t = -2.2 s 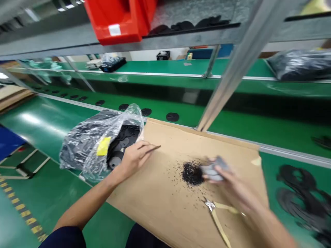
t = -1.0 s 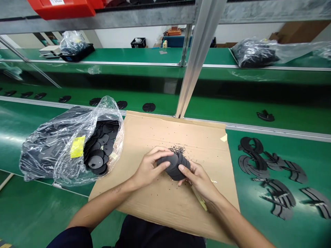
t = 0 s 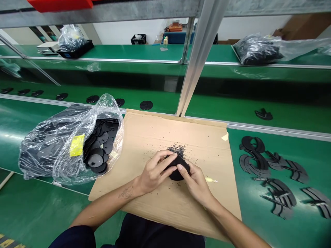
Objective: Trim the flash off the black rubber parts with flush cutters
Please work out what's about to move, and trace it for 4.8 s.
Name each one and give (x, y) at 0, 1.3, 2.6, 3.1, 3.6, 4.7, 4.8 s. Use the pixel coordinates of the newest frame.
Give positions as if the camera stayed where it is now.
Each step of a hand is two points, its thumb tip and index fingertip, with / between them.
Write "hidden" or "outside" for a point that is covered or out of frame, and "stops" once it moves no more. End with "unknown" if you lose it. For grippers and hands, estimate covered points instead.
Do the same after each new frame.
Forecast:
yellow-handled flush cutters: (209, 180) (209, 180) (209, 180) (191, 182) (189, 183) (194, 187) (195, 178)
curved black rubber part: (179, 168) (176, 174) (168, 170) (169, 173) (169, 177) (174, 175) (173, 174)
black rubber disc: (171, 163) (170, 172) hidden hidden hidden hidden hidden
left hand: (175, 166)/(179, 152) (177, 176)/(181, 168) (170, 170)/(174, 165) (170, 175)/(176, 169) (171, 179)/(176, 173) (167, 170)/(178, 167) (167, 170)/(177, 167)
right hand: (177, 163)/(176, 168) (182, 176)/(173, 170) (188, 190)/(191, 169) (190, 185)/(185, 169) (189, 182)/(185, 174) (190, 183)/(182, 175) (193, 176)/(186, 169)

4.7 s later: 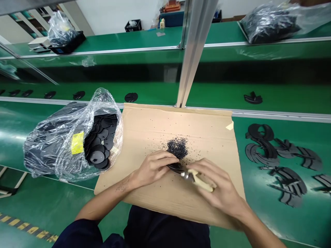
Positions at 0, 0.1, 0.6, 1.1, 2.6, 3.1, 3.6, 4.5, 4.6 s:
yellow-handled flush cutters: (197, 180) (198, 171) (194, 173) (192, 173) (214, 173) stops
curved black rubber part: (176, 168) (176, 167) (178, 172) (178, 173) (151, 94) stops
curved black rubber part: (253, 99) (253, 99) (253, 99) (253, 99) (252, 98) (245, 108) (237, 123) (188, 163) (186, 162)
black rubber disc: hidden hidden hidden hidden hidden hidden (106, 125) (169, 152) (171, 150)
left hand: (169, 163)/(180, 160) (169, 164)/(179, 160) (172, 168)/(181, 163) (172, 169)/(182, 164) (128, 147)/(135, 144) (107, 135)/(111, 137) (108, 121)/(110, 123) (175, 150)/(178, 142) (174, 148)/(174, 142)
right hand: (193, 175)/(184, 168) (196, 169)/(188, 161) (196, 167)/(187, 160) (198, 167)/(188, 162) (240, 98)/(246, 93) unknown

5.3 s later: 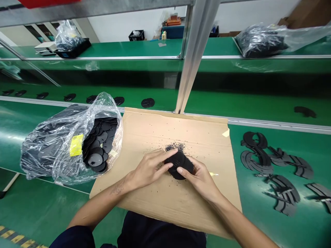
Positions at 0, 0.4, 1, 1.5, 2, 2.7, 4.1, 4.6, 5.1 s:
yellow-handled flush cutters: (212, 175) (212, 175) (212, 175) (212, 175) (212, 175) (198, 179) (190, 169) (182, 188) (192, 178)
curved black rubber part: (181, 165) (180, 166) (180, 166) (178, 175) (178, 178) (166, 170) (173, 165) (174, 170) (173, 176)
left hand: (172, 164)/(179, 148) (171, 165)/(179, 149) (176, 166)/(178, 156) (179, 177)/(185, 166) (179, 180)/(184, 171) (170, 172)/(174, 164) (173, 170)/(178, 162) (173, 170)/(178, 164) (172, 177)/(180, 169)
right hand: (176, 166)/(175, 161) (176, 164)/(173, 160) (179, 164)/(179, 164) (185, 174)/(177, 172) (183, 176)/(176, 173) (198, 181)/(195, 169) (190, 169)/(188, 161) (181, 191)/(177, 180) (190, 177)/(187, 167)

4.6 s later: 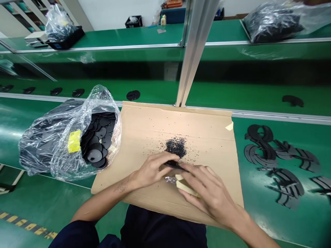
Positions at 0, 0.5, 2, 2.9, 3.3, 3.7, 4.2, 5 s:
yellow-handled flush cutters: (184, 185) (193, 174) (211, 171) stops
curved black rubber part: (175, 165) (174, 172) (154, 96) stops
curved black rubber part: (287, 179) (287, 179) (303, 191) (239, 180) (198, 173) (186, 171) (183, 175) (186, 172)
black rubber disc: hidden hidden hidden hidden (136, 142) (171, 156) (176, 162) (175, 165)
left hand: (174, 165)/(180, 160) (174, 173)/(181, 164) (151, 122)/(151, 118) (105, 133)/(108, 136) (132, 141)/(135, 138) (168, 159)/(170, 152) (174, 162)/(186, 150) (179, 168)/(182, 155)
right hand: (182, 187)/(178, 176) (192, 173)/(188, 162) (291, 195)/(281, 191) unknown

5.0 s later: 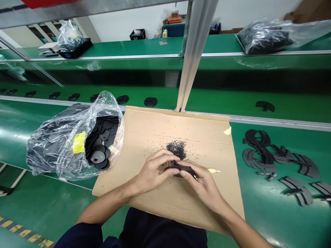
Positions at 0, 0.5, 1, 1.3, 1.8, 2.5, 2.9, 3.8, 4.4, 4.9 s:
yellow-handled flush cutters: (212, 172) (212, 172) (212, 172) (212, 172) (212, 172) (212, 172) (212, 172) (202, 175) (192, 174) (199, 172)
curved black rubber part: (184, 169) (182, 176) (181, 176) (181, 174) (181, 172) (177, 176) (176, 179) (170, 168) (170, 170) (164, 158)
left hand: (178, 169)/(181, 156) (179, 175)/(187, 164) (178, 176)/(184, 165) (178, 175)/(185, 165) (174, 172)/(176, 167) (181, 178)/(183, 168) (180, 179)/(183, 173) (174, 172)/(178, 164) (174, 172)/(176, 165) (169, 159)/(171, 153)
right hand: (180, 168)/(172, 164) (187, 175)/(178, 169) (187, 173)/(176, 169) (185, 175)/(174, 171) (183, 172)/(175, 172) (184, 174)/(174, 172) (183, 177)/(173, 175) (200, 175)/(194, 163) (192, 174)/(186, 166) (195, 170)/(191, 163)

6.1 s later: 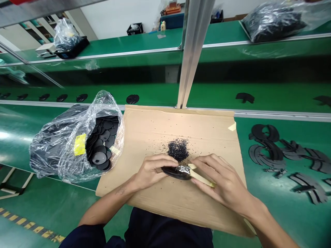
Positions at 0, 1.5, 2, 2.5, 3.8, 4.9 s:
curved black rubber part: (177, 172) (146, 95) stops
curved black rubber part: (245, 98) hidden hidden (212, 171) (179, 172) (173, 174)
black rubber disc: hidden hidden hidden (122, 137) (172, 164) (170, 171)
left hand: (174, 171)/(180, 165) (112, 150)/(118, 143) (112, 132)/(114, 132) (118, 137)/(120, 139) (175, 163)/(181, 152) (178, 175)/(181, 161)

